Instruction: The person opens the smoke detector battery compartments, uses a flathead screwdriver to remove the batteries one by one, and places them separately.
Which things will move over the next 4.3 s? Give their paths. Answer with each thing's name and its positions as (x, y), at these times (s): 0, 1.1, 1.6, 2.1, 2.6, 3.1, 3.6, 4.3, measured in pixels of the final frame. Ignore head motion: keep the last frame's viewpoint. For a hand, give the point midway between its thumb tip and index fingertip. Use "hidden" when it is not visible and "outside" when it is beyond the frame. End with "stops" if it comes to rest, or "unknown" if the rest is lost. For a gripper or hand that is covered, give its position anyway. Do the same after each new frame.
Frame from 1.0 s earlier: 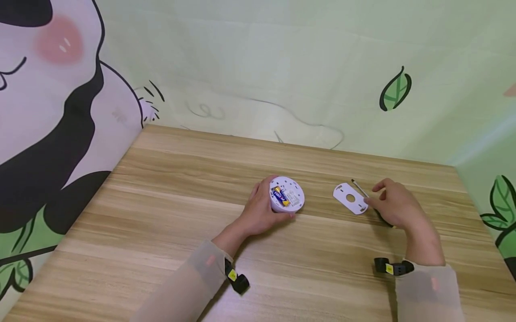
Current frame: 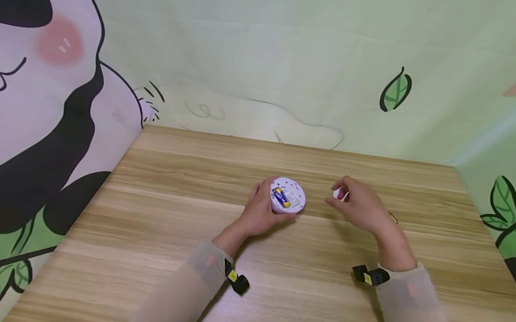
blue and yellow battery: (281, 198) (281, 198) (284, 201) (284, 201) (285, 202) (286, 202) (289, 201) (294, 196)
right hand: (321, 192) (294, 199) (287, 203) (286, 205) (287, 208) (289, 206) (291, 205) (296, 200)

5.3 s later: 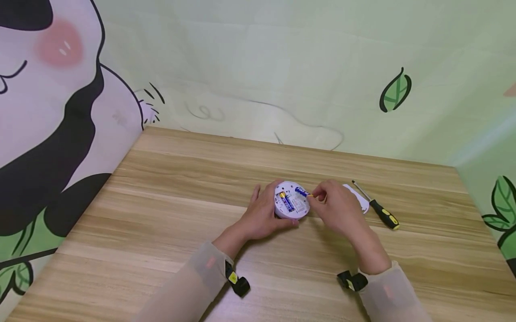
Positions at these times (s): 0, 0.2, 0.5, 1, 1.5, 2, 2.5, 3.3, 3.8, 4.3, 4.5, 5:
blue and yellow battery: (302, 191) (304, 191) (308, 190) (313, 187) (323, 185) (328, 187) (329, 191) (329, 194) stops
right hand: (304, 195) (307, 195) (308, 193) (314, 191) (323, 188) (327, 190) (328, 192) (324, 200) (326, 198) stops

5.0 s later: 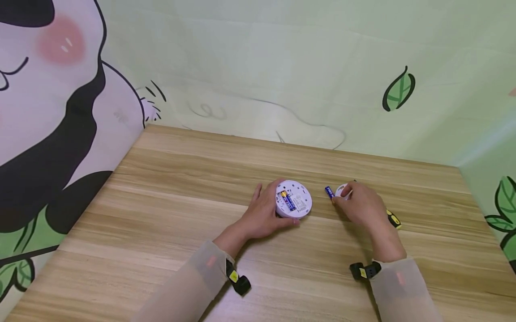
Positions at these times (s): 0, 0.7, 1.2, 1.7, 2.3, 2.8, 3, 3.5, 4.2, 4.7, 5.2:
black and yellow flathead screwdriver: (393, 218) (393, 218) (393, 218) (393, 218) (393, 218) (376, 203) (376, 204) (377, 203) (377, 199) (375, 195) (368, 191)
right hand: (330, 195) (348, 189) (363, 190) (366, 194) (367, 198) (366, 201) (365, 202) (364, 203) (365, 197) (363, 194) (354, 189)

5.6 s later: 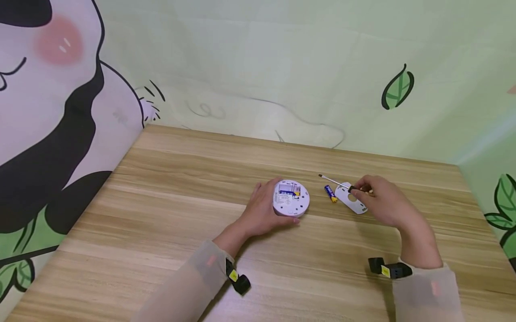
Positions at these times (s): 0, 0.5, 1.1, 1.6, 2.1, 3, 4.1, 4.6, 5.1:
black and yellow flathead screwdriver: (352, 189) (342, 196) (337, 198) (335, 198) (334, 199) stops
right hand: (342, 189) (333, 196) (325, 199) stops

